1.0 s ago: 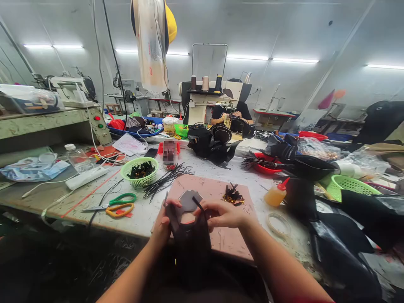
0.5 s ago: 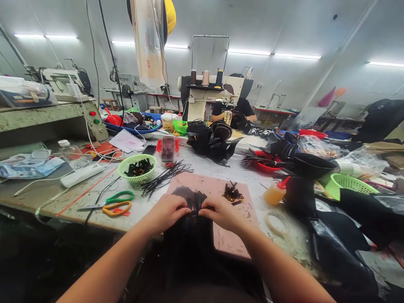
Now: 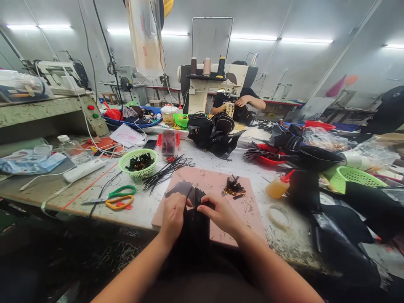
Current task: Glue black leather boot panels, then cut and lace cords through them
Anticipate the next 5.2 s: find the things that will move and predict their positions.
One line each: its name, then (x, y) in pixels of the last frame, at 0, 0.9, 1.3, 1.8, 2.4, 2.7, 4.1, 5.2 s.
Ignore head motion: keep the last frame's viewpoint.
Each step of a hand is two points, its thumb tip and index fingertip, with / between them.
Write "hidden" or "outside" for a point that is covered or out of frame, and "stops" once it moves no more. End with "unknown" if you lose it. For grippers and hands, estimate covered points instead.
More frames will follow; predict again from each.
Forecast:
black leather boot upper: (189, 229) (189, 226) (188, 226) (193, 220) (196, 221) (198, 226) (196, 228) (190, 230)
gold zipper slider with black pull tab: hidden hidden hidden hidden (219, 175) (212, 175) (200, 197) (190, 193)
left hand: (184, 197)/(188, 210) (196, 201)/(195, 206) (195, 199)/(193, 204) (198, 196)/(196, 198) (201, 198)/(202, 203) (202, 200)/(204, 203) (200, 201)/(202, 202) (194, 206)/(196, 207)
right hand: (198, 207)/(198, 206) (196, 212)/(197, 212) (195, 212)/(195, 212) (211, 191)/(210, 188) (218, 182)/(218, 179) (206, 180)/(204, 178) (198, 192)/(198, 196) (193, 190)/(193, 195)

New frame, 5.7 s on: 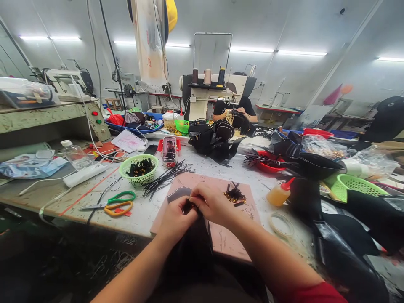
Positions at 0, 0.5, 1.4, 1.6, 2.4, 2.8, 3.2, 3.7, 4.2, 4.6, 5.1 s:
black leather boot upper: (191, 240) (190, 239) (190, 241) (190, 242) (189, 243) (189, 234) (188, 233) (188, 230) (185, 219) stops
gold zipper slider with black pull tab: (189, 199) (191, 200) (189, 204) (190, 204) (190, 204) (192, 212) (193, 207) (191, 228) (188, 257) (189, 255) (194, 255)
left hand: (196, 208)/(198, 208) (198, 211)/(196, 209) (197, 212)/(199, 209) (199, 213)/(199, 212) (198, 221)/(197, 225) (194, 212)/(199, 216) (196, 199)/(195, 203) (192, 186)/(189, 197) (178, 174)/(174, 186) (178, 177)/(176, 187) (182, 178)/(179, 187)
right hand: (192, 198)/(193, 203) (195, 197)/(193, 202) (191, 202)/(191, 206) (191, 204)/(192, 209) (194, 201)/(192, 207) (204, 196)/(199, 187) (197, 213)/(194, 194) (198, 215)/(187, 211) (192, 272)/(186, 267) (197, 269)/(189, 265) (197, 246)/(192, 245)

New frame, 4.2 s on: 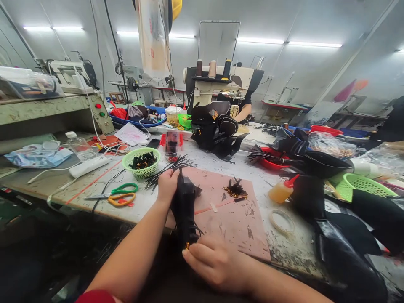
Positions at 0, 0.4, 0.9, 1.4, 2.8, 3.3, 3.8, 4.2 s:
black leather boot upper: (185, 210) (185, 210) (186, 209) (197, 196) (201, 192) (204, 191) (204, 197) (200, 229)
gold zipper slider with black pull tab: (187, 246) (188, 245) (193, 244) (227, 200) (223, 161) (227, 165) (226, 175) (209, 207)
right hand: (190, 260)/(185, 255) (196, 257)/(187, 253) (196, 237)/(191, 235) (233, 200)/(227, 198) (216, 173)/(233, 128) (217, 173)/(218, 153) (222, 177)/(216, 162) (207, 210)/(205, 196)

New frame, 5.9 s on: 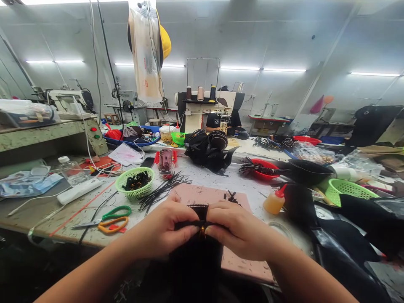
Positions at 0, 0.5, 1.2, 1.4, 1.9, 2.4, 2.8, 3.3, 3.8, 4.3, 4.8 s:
black leather boot upper: (196, 255) (198, 253) (199, 243) (198, 241) (199, 244) (198, 254) (206, 254) (213, 257) (213, 254) (212, 257) (205, 262)
gold zipper slider with black pull tab: (203, 230) (200, 222) (199, 203) (199, 202) (204, 203) (202, 216) (213, 215) (217, 216) (213, 214) (214, 219) (208, 223)
left hand: (195, 228)/(194, 236) (195, 219)/(191, 227) (201, 214)/(205, 209) (208, 212)/(207, 210) (205, 209)/(204, 215) (199, 237)/(206, 232) (188, 215)/(192, 199) (200, 245)/(203, 251) (204, 248)/(201, 251) (203, 255)/(202, 268) (206, 247)/(210, 232)
right hand: (206, 229)/(214, 239) (203, 220)/(212, 229) (201, 199)/(208, 207) (201, 199)/(209, 208) (201, 201)/(211, 211) (205, 208)/(209, 221) (217, 206)/(220, 219) (221, 218)/(221, 222) (216, 223)/(214, 215) (209, 235)/(216, 228) (214, 247)/(210, 227)

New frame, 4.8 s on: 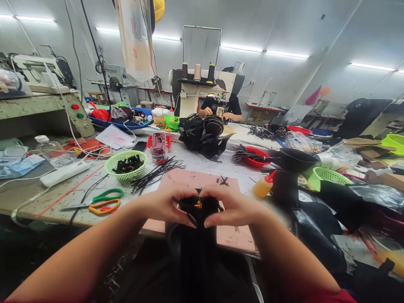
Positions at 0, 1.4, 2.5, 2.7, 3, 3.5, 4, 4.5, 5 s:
black leather boot upper: (194, 240) (198, 234) (197, 212) (197, 195) (194, 190) (191, 217) stops
gold zipper slider with black pull tab: (199, 205) (204, 202) (191, 174) (182, 157) (164, 171) (154, 232) (156, 239) (157, 248) (156, 246)
left hand: (197, 227)/(200, 213) (201, 217)/(192, 217) (193, 183)/(199, 180) (186, 169)/(189, 165) (172, 184)/(171, 178) (167, 217)/(179, 224) (169, 230)/(174, 226) (173, 230)/(178, 228) (169, 225)/(179, 225)
right hand: (205, 226)/(201, 208) (210, 199)/(210, 205) (220, 196)/(218, 183) (235, 193)/(231, 192) (216, 203)/(209, 197) (216, 221)/(206, 210) (220, 226)/(210, 216) (218, 226)/(210, 216) (216, 219)/(207, 209)

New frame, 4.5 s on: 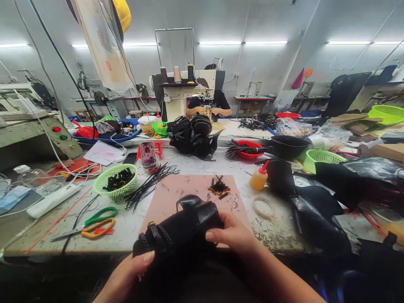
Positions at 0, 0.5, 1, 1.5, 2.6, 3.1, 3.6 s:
gold zipper slider with black pull tab: (141, 276) (139, 275) (144, 278) (154, 274) (155, 287) (162, 280) (166, 277)
left hand: (158, 251)/(168, 246) (155, 246)/(168, 242) (156, 242)/(156, 228) (155, 239)/(161, 227) unknown
right hand: (207, 238)/(198, 227) (203, 231)/(195, 220) (208, 219)/(201, 211) (198, 223)/(211, 211) (204, 224)/(212, 225) (211, 191)/(203, 194) (209, 189)/(207, 197)

